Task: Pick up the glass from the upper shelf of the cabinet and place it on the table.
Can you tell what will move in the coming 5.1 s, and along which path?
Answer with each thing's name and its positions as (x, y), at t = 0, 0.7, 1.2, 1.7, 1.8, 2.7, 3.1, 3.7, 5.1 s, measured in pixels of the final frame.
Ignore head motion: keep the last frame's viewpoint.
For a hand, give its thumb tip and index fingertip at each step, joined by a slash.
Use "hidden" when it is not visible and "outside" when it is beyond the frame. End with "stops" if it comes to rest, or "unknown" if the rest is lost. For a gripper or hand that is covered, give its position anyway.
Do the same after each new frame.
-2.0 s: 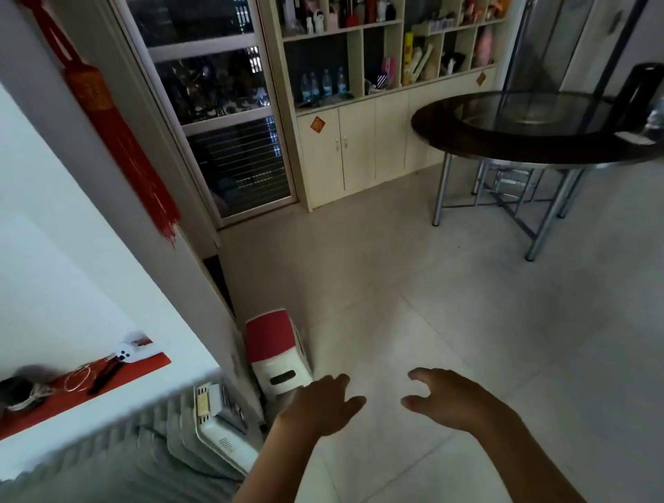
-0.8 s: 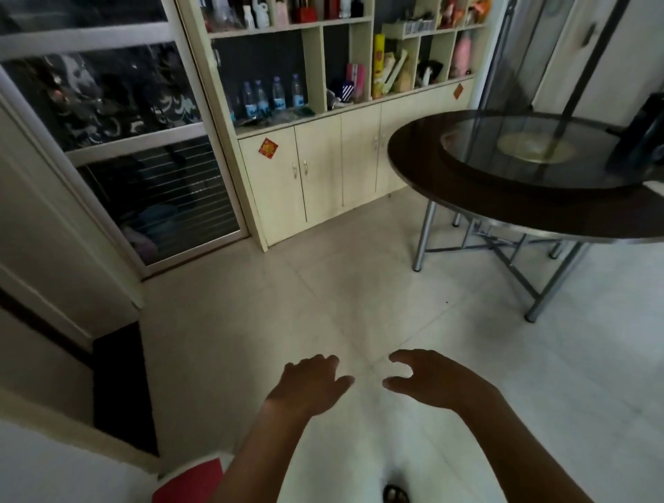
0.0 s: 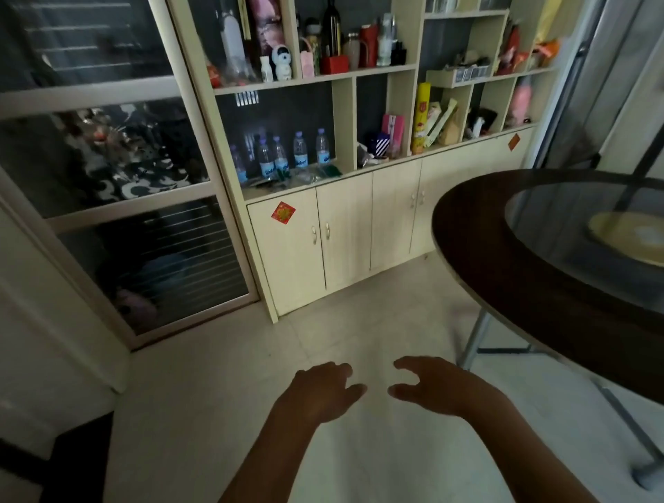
left hand: (367, 382)/(351, 367) (382, 225)/(373, 226) (382, 193)/(373, 196) (366, 154)/(360, 157) (365, 144)/(360, 146) outside outside outside outside
right hand: (385, 384)/(391, 354) (392, 225)/(396, 218) (395, 193)/(397, 190) (373, 152)/(376, 151) (372, 141)/(374, 140) outside outside outside outside

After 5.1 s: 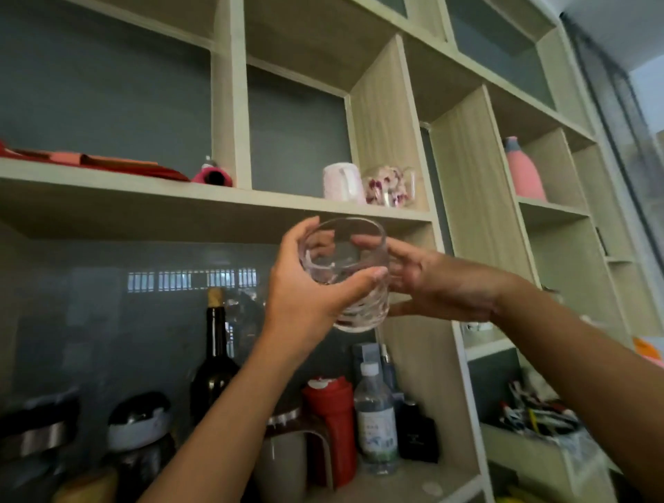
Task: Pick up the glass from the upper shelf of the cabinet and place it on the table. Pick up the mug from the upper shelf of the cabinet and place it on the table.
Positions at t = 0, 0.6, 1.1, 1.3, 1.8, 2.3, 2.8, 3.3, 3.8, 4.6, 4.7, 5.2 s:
clear drinking glass: (347, 274) outside hidden hidden hidden hidden hidden hidden hidden hidden hidden hidden
left hand: (396, 288)/(330, 223) outside unknown
right hand: (386, 298)/(352, 253) outside unknown

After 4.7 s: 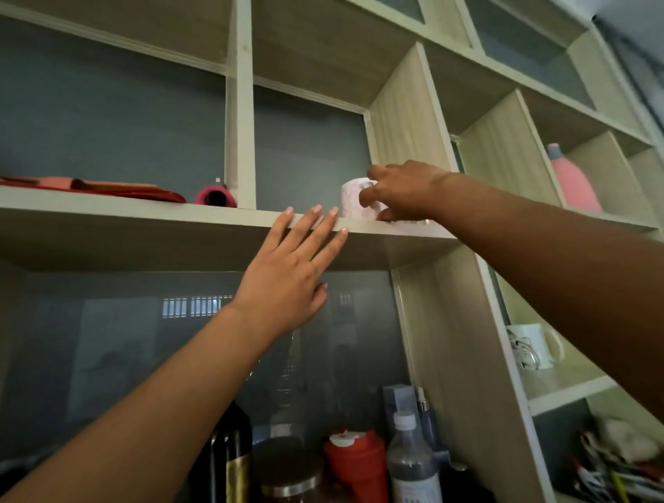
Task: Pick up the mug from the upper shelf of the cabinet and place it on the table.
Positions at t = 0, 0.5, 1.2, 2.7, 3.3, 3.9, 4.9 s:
pink and white ceramic mug: (360, 200) (358, 193) (356, 149) outside hidden hidden hidden
left hand: (334, 278)/(347, 219) (341, 273)/(348, 214) (386, 196)/(303, 119) outside unknown
right hand: (381, 214)/(363, 199) (376, 210)/(376, 190) (398, 122)/(413, 137) unknown

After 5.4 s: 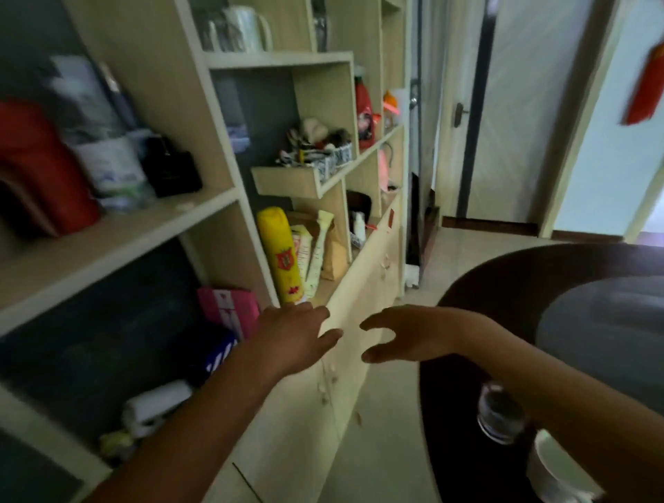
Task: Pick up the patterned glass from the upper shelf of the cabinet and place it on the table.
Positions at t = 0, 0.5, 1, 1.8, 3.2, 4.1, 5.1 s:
floral patterned glass cup with handle: hidden outside outside outside (264, 225) outside outside
left hand: (344, 325)/(333, 305) outside outside outside (291, 257)/(266, 178) outside/(463, 492) outside
right hand: (358, 352)/(355, 317) outside outside outside (319, 205)/(325, 222) outside outside

